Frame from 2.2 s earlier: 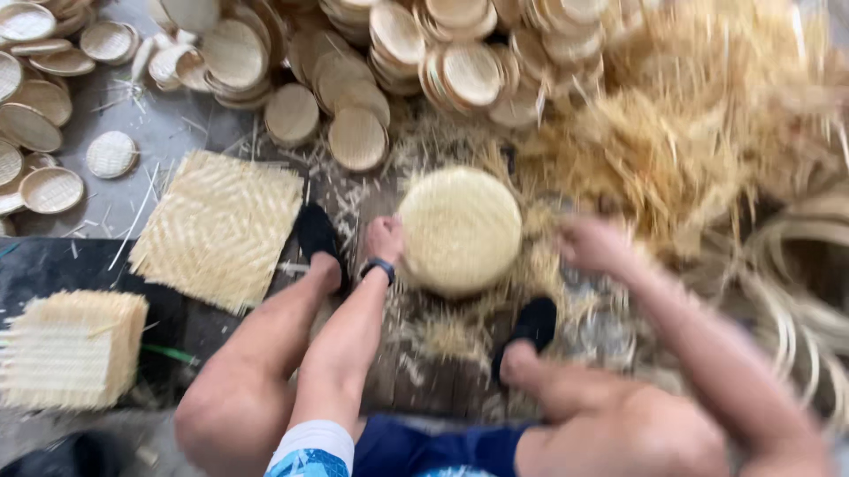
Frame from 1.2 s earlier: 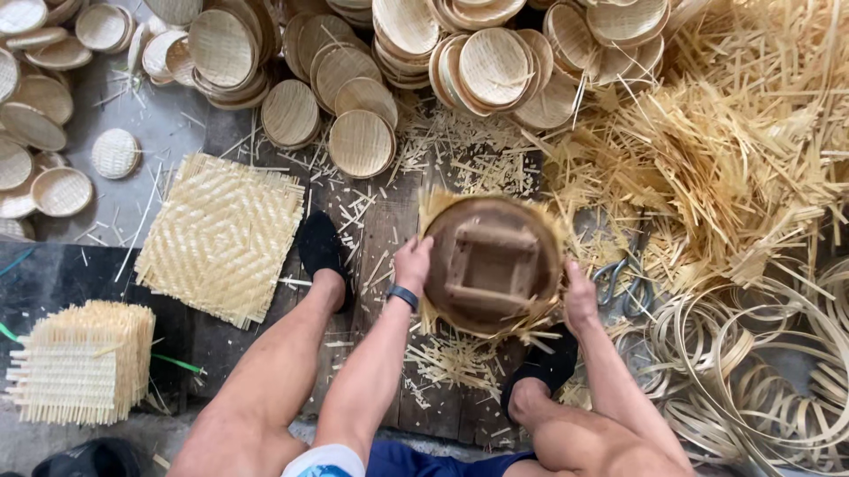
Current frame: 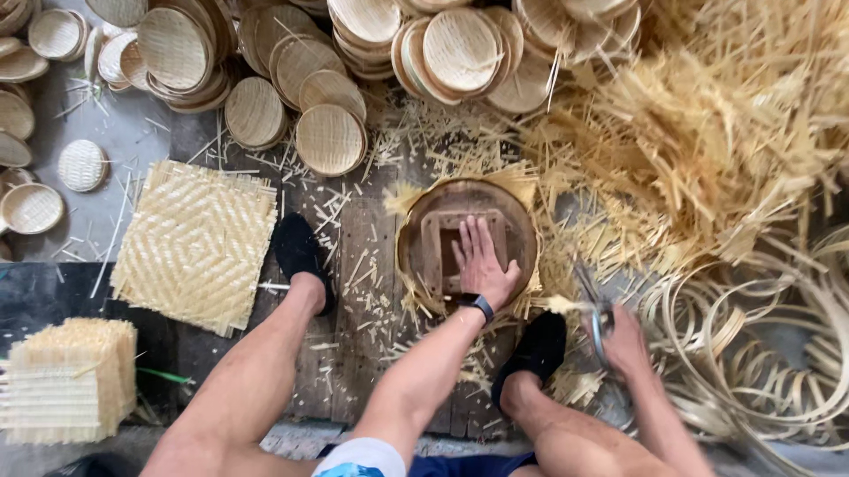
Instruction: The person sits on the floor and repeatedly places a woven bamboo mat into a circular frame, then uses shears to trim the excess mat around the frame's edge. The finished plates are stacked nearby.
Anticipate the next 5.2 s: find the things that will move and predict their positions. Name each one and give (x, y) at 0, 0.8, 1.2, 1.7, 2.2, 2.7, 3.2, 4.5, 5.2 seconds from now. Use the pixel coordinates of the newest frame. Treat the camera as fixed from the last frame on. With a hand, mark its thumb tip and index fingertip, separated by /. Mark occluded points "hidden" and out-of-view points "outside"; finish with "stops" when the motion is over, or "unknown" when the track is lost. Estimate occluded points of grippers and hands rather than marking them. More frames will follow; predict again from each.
round wooden mold with square base: (468, 248) (463, 247) (467, 248) (469, 256) (470, 264) (465, 270) (464, 269) (455, 274) (451, 269)
round woven bamboo plate with rim: (468, 248) (468, 246) (472, 247) (475, 255) (476, 262) (470, 268) (469, 267) (460, 271) (456, 266)
large metal shears: (594, 307) (561, 268) (565, 262) (564, 259) (539, 243) (536, 245) (538, 245) (544, 255) (539, 255)
left hand: (515, 261)/(474, 215) (506, 279)/(480, 230) (497, 289)/(489, 236) (485, 306)/(501, 254) (470, 315)/(501, 272) (510, 289)/(477, 254) (494, 308)/(481, 258) (505, 281)/(462, 234) (482, 315)/(492, 253)
right hand: (579, 319)/(602, 310) (565, 280)/(580, 285) (571, 270)/(584, 273) (564, 268)/(592, 269) (559, 273)/(580, 272) (551, 260)/(572, 255) (550, 267)/(569, 258) (543, 274)/(568, 257) (547, 267)/(570, 269)

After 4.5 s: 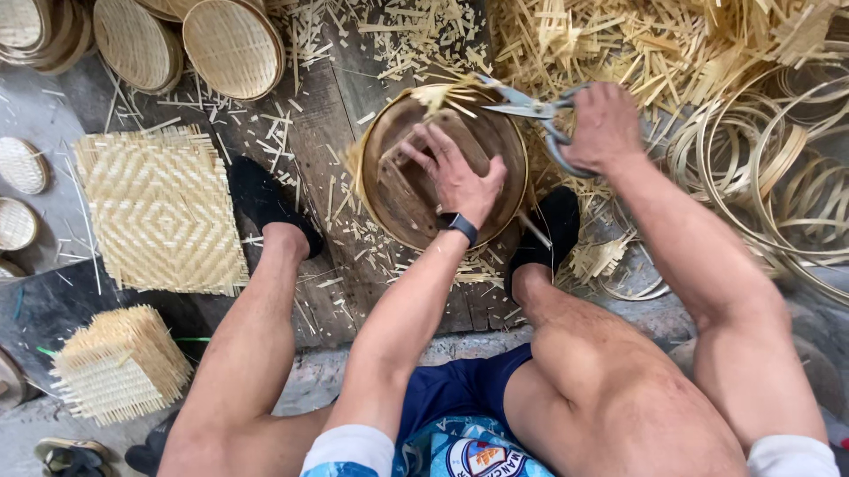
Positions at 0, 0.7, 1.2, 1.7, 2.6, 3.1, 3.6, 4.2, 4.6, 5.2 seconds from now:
large metal shears: (544, 111) (538, 111) (544, 114) (542, 114) (535, 114) (531, 109) (614, 68) (647, 72) stops
left hand: (500, 161)/(431, 122) (482, 208)/(472, 136) (489, 181)/(440, 144) (500, 185)/(451, 143) (474, 235)/(466, 172) (449, 253)/(463, 187) (452, 197)/(450, 186) (465, 93)/(452, 91) (388, 115)/(383, 124) (377, 204)/(377, 213)
right hand: (549, 134)/(578, 102) (555, 120)/(584, 114) (559, 125)/(587, 120) (558, 122)/(586, 118) (553, 126)/(585, 97) (541, 128)/(568, 112) (619, 102)/(630, 95) (515, 155)/(523, 159) (534, 179)/(542, 180) (592, 149)/(594, 144)

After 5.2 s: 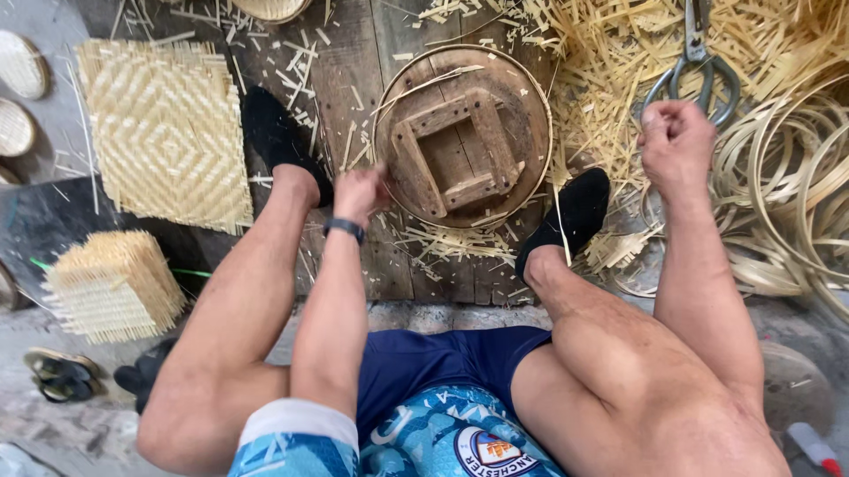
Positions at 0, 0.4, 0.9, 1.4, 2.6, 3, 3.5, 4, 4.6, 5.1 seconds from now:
round wooden mold with square base: (462, 136) (477, 118) (472, 97) (489, 56) (502, 91) (490, 82) stops
round woven bamboo plate with rim: (462, 136) (477, 117) (472, 98) (466, 26) hidden hidden hidden hidden hidden hidden
woven bamboo mat: (165, 135) (165, 135) (165, 135) (165, 135) (165, 135) (174, 127) outside (485, 105) (471, 88) (518, 121)
left hand: (383, 159)/(381, 169) (398, 160)/(404, 177) (447, 184)/(440, 184) (429, 137)/(404, 127) (264, 100)/(215, 82) (266, 145)/(236, 146) (154, 132)/(143, 121) (490, 219)/(502, 191) (391, 113)/(379, 109) (497, 196)/(498, 198)
right hand: (622, 134)/(624, 129) (557, 153)/(561, 142) (553, 142)/(559, 142) (476, 119)/(490, 79) (603, 119)/(555, 110) (579, 143)/(571, 126) (555, 150)/(542, 161) (594, 106)/(583, 98) (547, 111)/(597, 68) (485, 163)/(487, 117)

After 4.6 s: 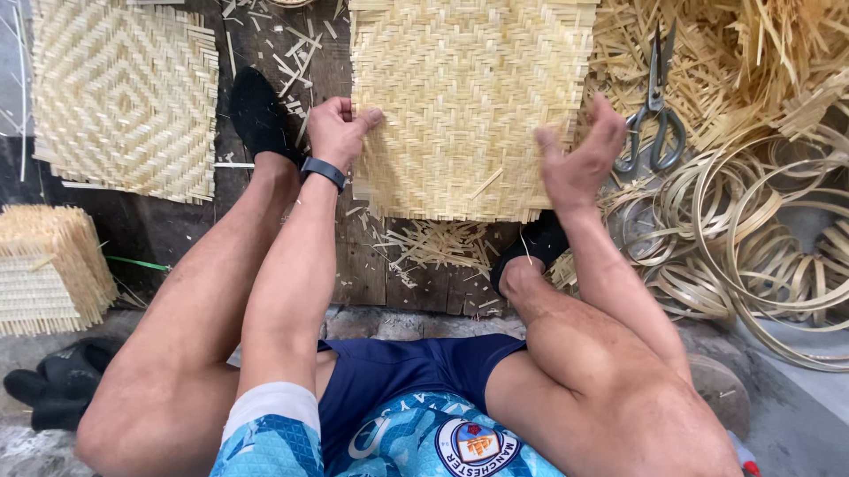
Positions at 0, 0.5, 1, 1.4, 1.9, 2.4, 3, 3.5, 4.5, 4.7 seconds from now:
woven bamboo mat: (467, 99) (528, 130) (467, 93) (472, 100) stops
thin bamboo hoop: hidden hidden hidden (807, 265) outside (573, 150) (527, 144) (531, 100) (489, 145) (497, 118)
left hand: (378, 115)/(366, 110) (485, 204)/(486, 205) (384, 107)/(369, 98) (391, 118)/(347, 84) (419, 78)/(391, 43) (324, 95)/(365, 135) (331, 87)/(356, 136) (310, 68)/(345, 123) (341, 52)/(343, 103) (332, 49)/(368, 72)
right hand: (531, 133)/(578, 101) (468, 174)/(475, 131) (491, 159)/(511, 107) (705, 255)/(743, 244) outside outside/(833, 141) (815, 100)/(722, 119) (821, 102)/(704, 108) (682, 80)/(657, 134) (680, 58)/(636, 88)

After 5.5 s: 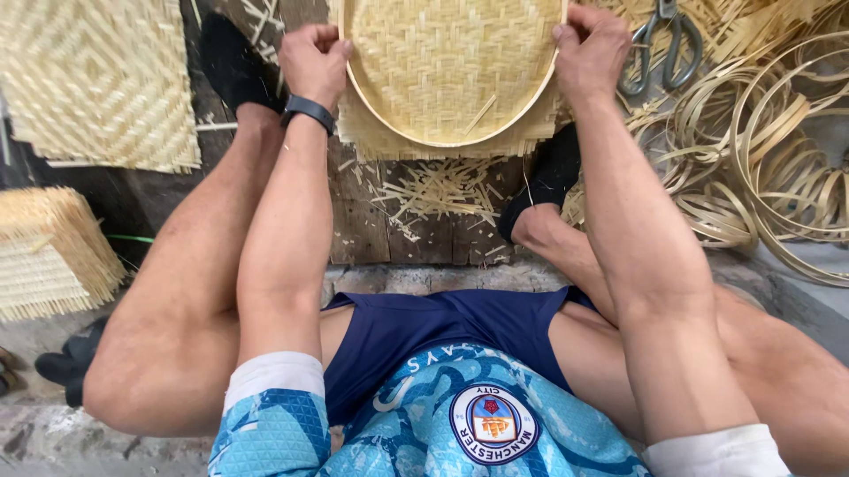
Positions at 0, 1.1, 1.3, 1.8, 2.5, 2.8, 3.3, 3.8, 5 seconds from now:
woven bamboo mat: (448, 56) (448, 56) (448, 56) (448, 56) (482, 40) (472, 63) (465, 66) stops
thin bamboo hoop: (450, 40) (467, 41) (467, 52) (487, 60) (482, 52) (472, 64) (465, 68) stops
left hand: (345, 42)/(339, 28) (372, 58)/(364, 50) (376, 68)/(367, 60) outside outside outside outside outside (308, 20)/(335, 27)
right hand: (561, 25)/(561, 9) (574, 37)/(580, 25) (577, 40)/(582, 28) (432, 162)/(432, 102) outside outside outside outside (639, 8)/(578, 27)

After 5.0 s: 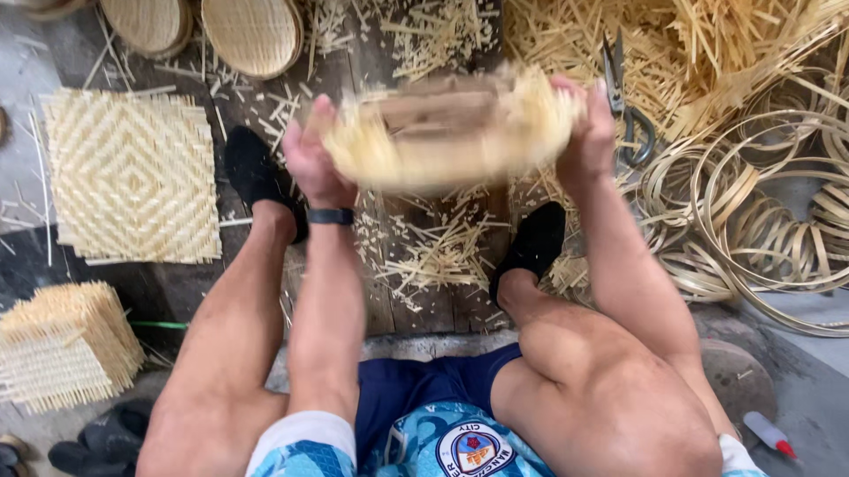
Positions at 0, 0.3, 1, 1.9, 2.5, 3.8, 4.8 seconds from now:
round wooden mold with square base: (444, 113) (453, 142) (463, 170) (451, 157) stops
large metal shears: (620, 109) (620, 109) (620, 109) (591, 189) (541, 135) (529, 121) (522, 107)
woven bamboo mat: (448, 148) (453, 145) (467, 171) (455, 155) (451, 159) (445, 158) (452, 157)
thin bamboo hoop: (452, 143) (453, 143) (463, 170) (451, 157) stops
left hand: (315, 121)/(338, 122) (357, 135)/(363, 133) (445, 183)/(411, 139) (499, 178)/(475, 125) (496, 186)/(474, 126) (505, 172)/(453, 142) (494, 206)/(466, 148)
right hand: (591, 92)/(544, 108) (543, 127)/(543, 117) (489, 159)/(487, 119) (576, 204)/(595, 196) (556, 141)/(572, 139) (542, 146)/(568, 126) (535, 123)/(557, 107)

